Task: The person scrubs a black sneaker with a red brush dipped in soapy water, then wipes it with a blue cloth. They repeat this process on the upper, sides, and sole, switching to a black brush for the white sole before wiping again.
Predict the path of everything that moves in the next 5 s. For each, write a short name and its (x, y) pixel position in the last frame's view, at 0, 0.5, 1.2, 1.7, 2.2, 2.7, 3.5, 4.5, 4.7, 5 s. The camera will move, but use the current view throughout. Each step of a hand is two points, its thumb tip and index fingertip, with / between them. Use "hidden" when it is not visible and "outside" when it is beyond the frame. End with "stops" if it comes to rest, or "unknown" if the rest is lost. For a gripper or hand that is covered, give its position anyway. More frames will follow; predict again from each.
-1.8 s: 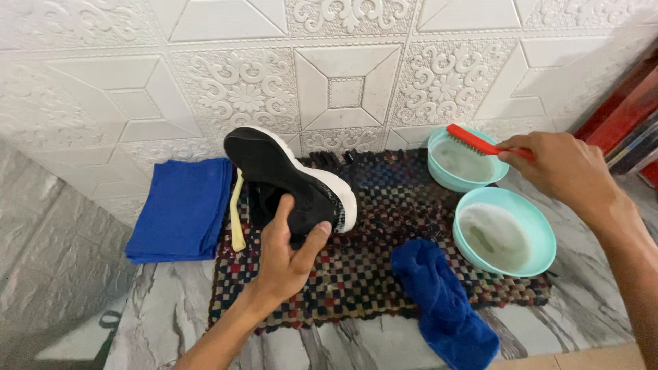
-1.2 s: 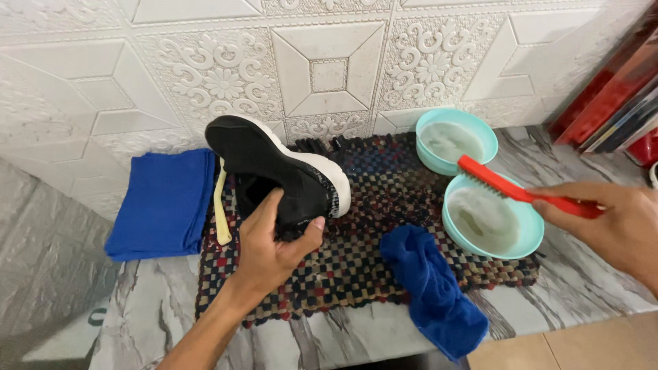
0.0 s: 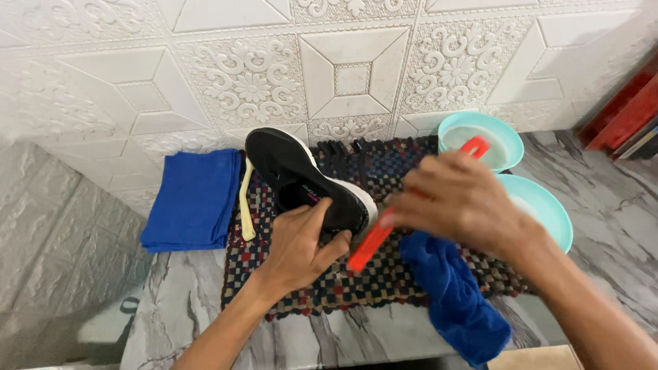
black sneaker with white sole: (306, 183) (305, 185) (307, 182) (310, 183) (314, 177) (325, 175) (311, 179) (328, 160) (325, 156) (283, 146)
red scrub brush: (403, 211) (410, 222) (398, 223) (415, 200) (438, 182) (440, 172) (409, 214) (455, 182) (449, 189) (432, 141)
left hand: (348, 237)/(335, 219) (345, 234)/(335, 218) (344, 234)/(336, 218) (343, 234)/(339, 222) (336, 236)/(322, 231) (342, 243)/(339, 218) (329, 224)/(323, 227) (345, 247)/(326, 248) (347, 251)/(336, 251) (304, 209)/(286, 181)
right hand: (379, 223)/(387, 213) (375, 234)/(391, 224) (379, 225)/(398, 210) (396, 199)/(415, 186) (415, 191)/(431, 178) (415, 179)/(428, 172) (392, 215)/(414, 203) (423, 186)/(440, 178) (413, 196)/(427, 184) (441, 152)/(441, 133)

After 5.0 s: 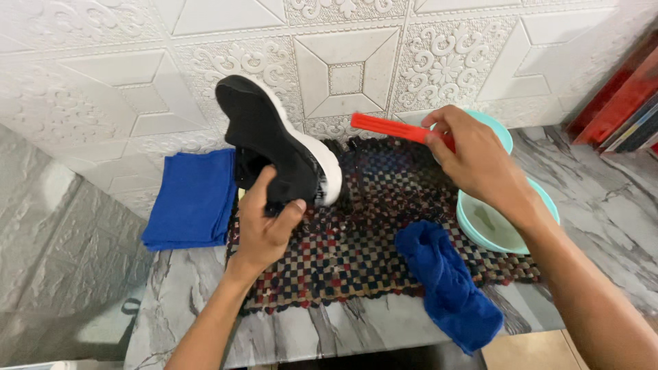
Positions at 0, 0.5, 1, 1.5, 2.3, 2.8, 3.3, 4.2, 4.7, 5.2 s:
black sneaker with white sole: (278, 144) (267, 146) (277, 155) (281, 162) (305, 154) (296, 147) (321, 161) (313, 170) (320, 168) (323, 209)
red scrub brush: (416, 134) (350, 170) (385, 190) (385, 190) (385, 190) (385, 190) (384, 188) (383, 186) (442, 111) (498, 132)
crumpled blue cloth: (447, 285) (447, 285) (432, 275) (331, 185) (352, 203) (353, 233) (373, 197) (435, 299) stops
left hand: (299, 205)/(281, 178) (294, 194)/(271, 159) (302, 195)/(299, 175) (321, 225)/(322, 206) (326, 237)/(322, 216) (310, 225)/(309, 212) (326, 239)/(313, 239) (327, 200)/(318, 162) (332, 177)/(303, 173) (330, 156)/(326, 143)
right hand: (430, 147)/(429, 130) (393, 192)/(381, 190) (433, 292)/(431, 254) (344, 184)/(348, 178) (353, 237)/(358, 197) (358, 276)/(353, 253) (369, 180)/(372, 163) (384, 207)/(397, 190) (465, 126)/(467, 127) (507, 137)/(508, 135)

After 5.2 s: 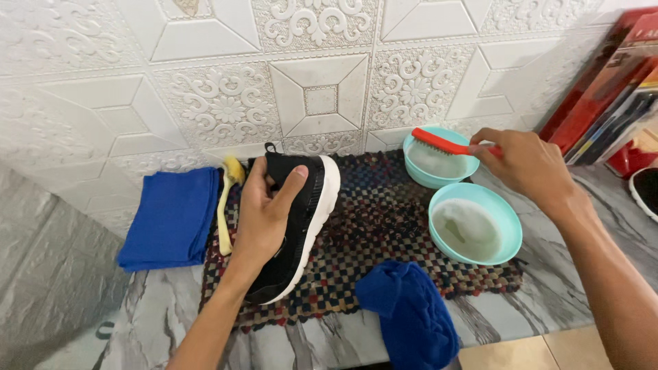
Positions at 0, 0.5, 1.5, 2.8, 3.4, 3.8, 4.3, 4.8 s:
black sneaker with white sole: (296, 226) (300, 223) (309, 228) (313, 233) (301, 231) (296, 233) (309, 220) (289, 213)
red scrub brush: (463, 149) (494, 168) (457, 164) (366, 201) (352, 186) (368, 160) (471, 149) (479, 160)
left hand: (302, 175)/(299, 162) (300, 181)/(288, 191) (322, 191)/(304, 198) (329, 200)/(317, 200) (312, 186)/(301, 190) (287, 178)/(261, 169) (313, 195)/(286, 204) (265, 194)/(265, 165)
right hand: (473, 153)/(475, 151) (514, 177)/(513, 175) (469, 164)/(458, 165) (365, 163)/(387, 186) (362, 140)/(377, 163) (387, 118)/(403, 156) (486, 162)/(485, 153) (491, 172)/(488, 163)

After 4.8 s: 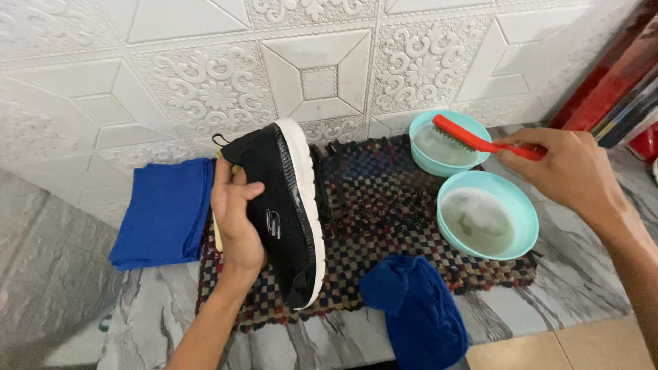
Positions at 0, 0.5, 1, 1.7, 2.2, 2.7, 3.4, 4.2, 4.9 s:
black sneaker with white sole: (285, 211) (292, 216) (294, 223) (309, 239) (300, 239) (292, 234) stops
red scrub brush: (491, 147) (511, 220) (497, 200) (351, 193) (345, 173) (351, 132) (344, 152) (335, 168) (338, 168)
left hand: (257, 191)/(256, 158) (265, 189)/(268, 171) (270, 179)/(276, 165) (304, 203)/(297, 177) (294, 191)/(291, 173) (285, 191)/(279, 189) (279, 188)/(272, 186) (287, 192)/(288, 173) (279, 189)/(275, 174)
right hand: (502, 159)/(500, 148) (529, 242)/(530, 230) (511, 227)/(512, 202) (328, 160)/(363, 171) (336, 116)/(369, 137) (352, 81)/(378, 117) (346, 96)/(365, 137) (321, 130)/(357, 149) (322, 138)/(362, 154)

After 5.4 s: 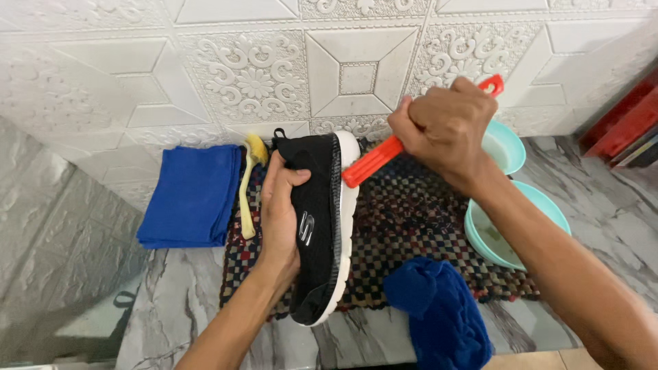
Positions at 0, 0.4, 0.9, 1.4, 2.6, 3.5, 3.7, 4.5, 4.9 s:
black sneaker with white sole: (321, 224) (317, 215) (320, 224) (310, 213) (314, 208) (317, 209) stops
red scrub brush: (396, 146) (370, 231) (404, 144) (454, 117) (540, 168) (576, 234) (561, 220) (377, 230) (388, 190)
left hand: (306, 179)/(302, 161) (297, 176)/(296, 154) (303, 178)/(305, 155) (292, 176)/(294, 154) (289, 175)/(291, 160) (296, 183)/(293, 154) (303, 183)/(297, 157) (308, 181)/(305, 156) (299, 179)/(296, 155)
right hand: (406, 106)/(428, 145) (372, 184)/(392, 219) (419, 108)/(425, 147) (452, 88)/(467, 96) (548, 190)/(541, 170) (589, 259)/(582, 235) (567, 242)/(560, 209) (369, 185)/(394, 211) (396, 151)/(414, 179)

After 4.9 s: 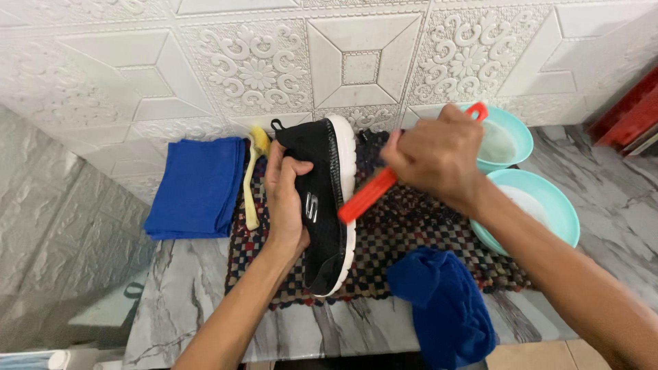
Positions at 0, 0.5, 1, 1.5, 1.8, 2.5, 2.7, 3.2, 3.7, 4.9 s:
black sneaker with white sole: (323, 203) (325, 206) (328, 209) (328, 209) (325, 209) (304, 193) (287, 186) (273, 176) (292, 184) (311, 204)
red scrub brush: (389, 177) (375, 211) (376, 204) (391, 122) (395, 137) (426, 106) (395, 126) (324, 183) (324, 183) hidden
crumpled blue cloth: (442, 302) (442, 302) (442, 302) (442, 302) (442, 302) (442, 302) (442, 302) (442, 302) (431, 300) (386, 111)
left hand: (303, 170)/(299, 146) (309, 173)/(303, 147) (317, 176)/(313, 154) (316, 178)/(312, 153) (311, 176)/(306, 151) (282, 164)/(275, 137) (258, 154)/(249, 132) (246, 152)/(235, 137) (268, 157)/(264, 142) (296, 170)/(297, 136)
right hand: (399, 140)/(417, 168) (382, 171)/(405, 197) (374, 163)/(408, 192) (412, 79)/(427, 121) (409, 101)/(427, 129) (436, 128)/(444, 121) (406, 146)/(409, 135) (330, 178)/(339, 180) (437, 312)/(420, 275) (386, 159)/(366, 128)

